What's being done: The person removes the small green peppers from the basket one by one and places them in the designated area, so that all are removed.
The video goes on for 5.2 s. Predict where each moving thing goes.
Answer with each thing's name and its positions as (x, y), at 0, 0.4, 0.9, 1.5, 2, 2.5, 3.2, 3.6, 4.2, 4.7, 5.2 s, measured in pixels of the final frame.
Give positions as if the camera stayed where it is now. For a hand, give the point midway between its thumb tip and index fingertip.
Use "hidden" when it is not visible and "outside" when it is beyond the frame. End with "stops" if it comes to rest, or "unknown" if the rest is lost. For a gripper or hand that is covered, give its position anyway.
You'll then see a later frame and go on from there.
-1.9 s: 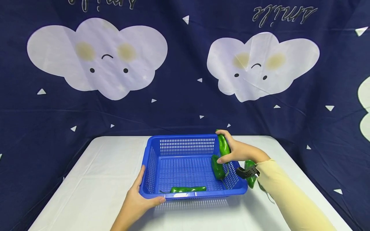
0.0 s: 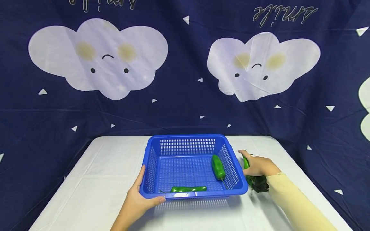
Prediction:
long green pepper: (188, 189) (188, 189) (188, 189) (188, 189) (188, 189) (188, 189) (188, 189) (188, 189) (188, 190) (189, 187) (186, 181)
right hand: (239, 163) (237, 164) (241, 150) (218, 138) (190, 145) (170, 154) (161, 167) (164, 177) (174, 184) (178, 185) (174, 175)

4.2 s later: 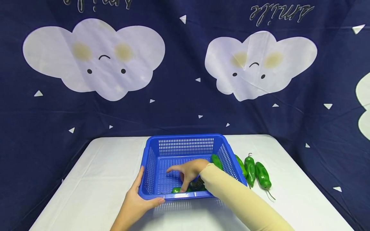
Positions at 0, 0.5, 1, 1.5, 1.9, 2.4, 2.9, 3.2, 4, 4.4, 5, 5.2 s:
long green pepper: (187, 190) (188, 188) (184, 181) (184, 179) (185, 179) (185, 179) (186, 177) (186, 175) (187, 174) (187, 172) (187, 167) (187, 165)
right hand: (173, 184) (177, 185) (173, 176) (174, 175) (177, 174) (177, 180) (179, 179) (178, 176) (180, 174) (181, 174) (181, 168) (180, 166)

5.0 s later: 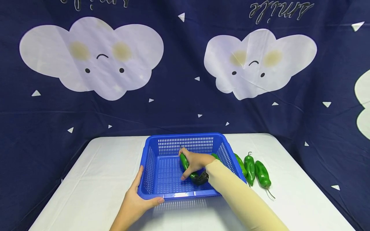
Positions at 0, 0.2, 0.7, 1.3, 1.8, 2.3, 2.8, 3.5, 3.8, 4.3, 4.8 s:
long green pepper: (187, 167) (186, 165) (193, 154) (224, 153) (250, 154) (251, 163) (248, 165) (257, 169) (256, 168) (258, 170) (260, 171)
right hand: (180, 167) (179, 165) (185, 152) (216, 148) (242, 148) (245, 160) (242, 164) (250, 167) (248, 166) (250, 162) (244, 150)

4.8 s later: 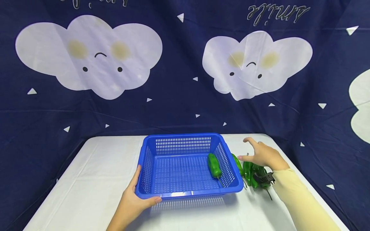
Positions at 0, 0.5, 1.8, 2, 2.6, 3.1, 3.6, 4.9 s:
short plump green pepper: (214, 166) (214, 166) (212, 165) (211, 166) (208, 170) (205, 169) (199, 169) (186, 170)
right hand: (241, 150) (221, 143) (207, 167) (206, 168) (204, 172) (200, 171) (193, 170) (178, 169)

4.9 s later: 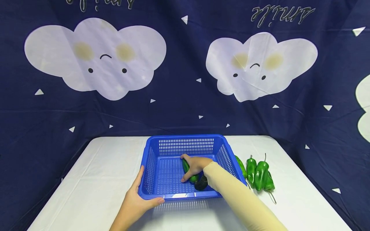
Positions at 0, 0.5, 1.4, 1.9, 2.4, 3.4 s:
short plump green pepper: (189, 171) (189, 171) (188, 161) (210, 152) (236, 152) (249, 164)
right hand: (181, 170) (181, 170) (179, 158) (199, 149) (226, 147) (241, 158)

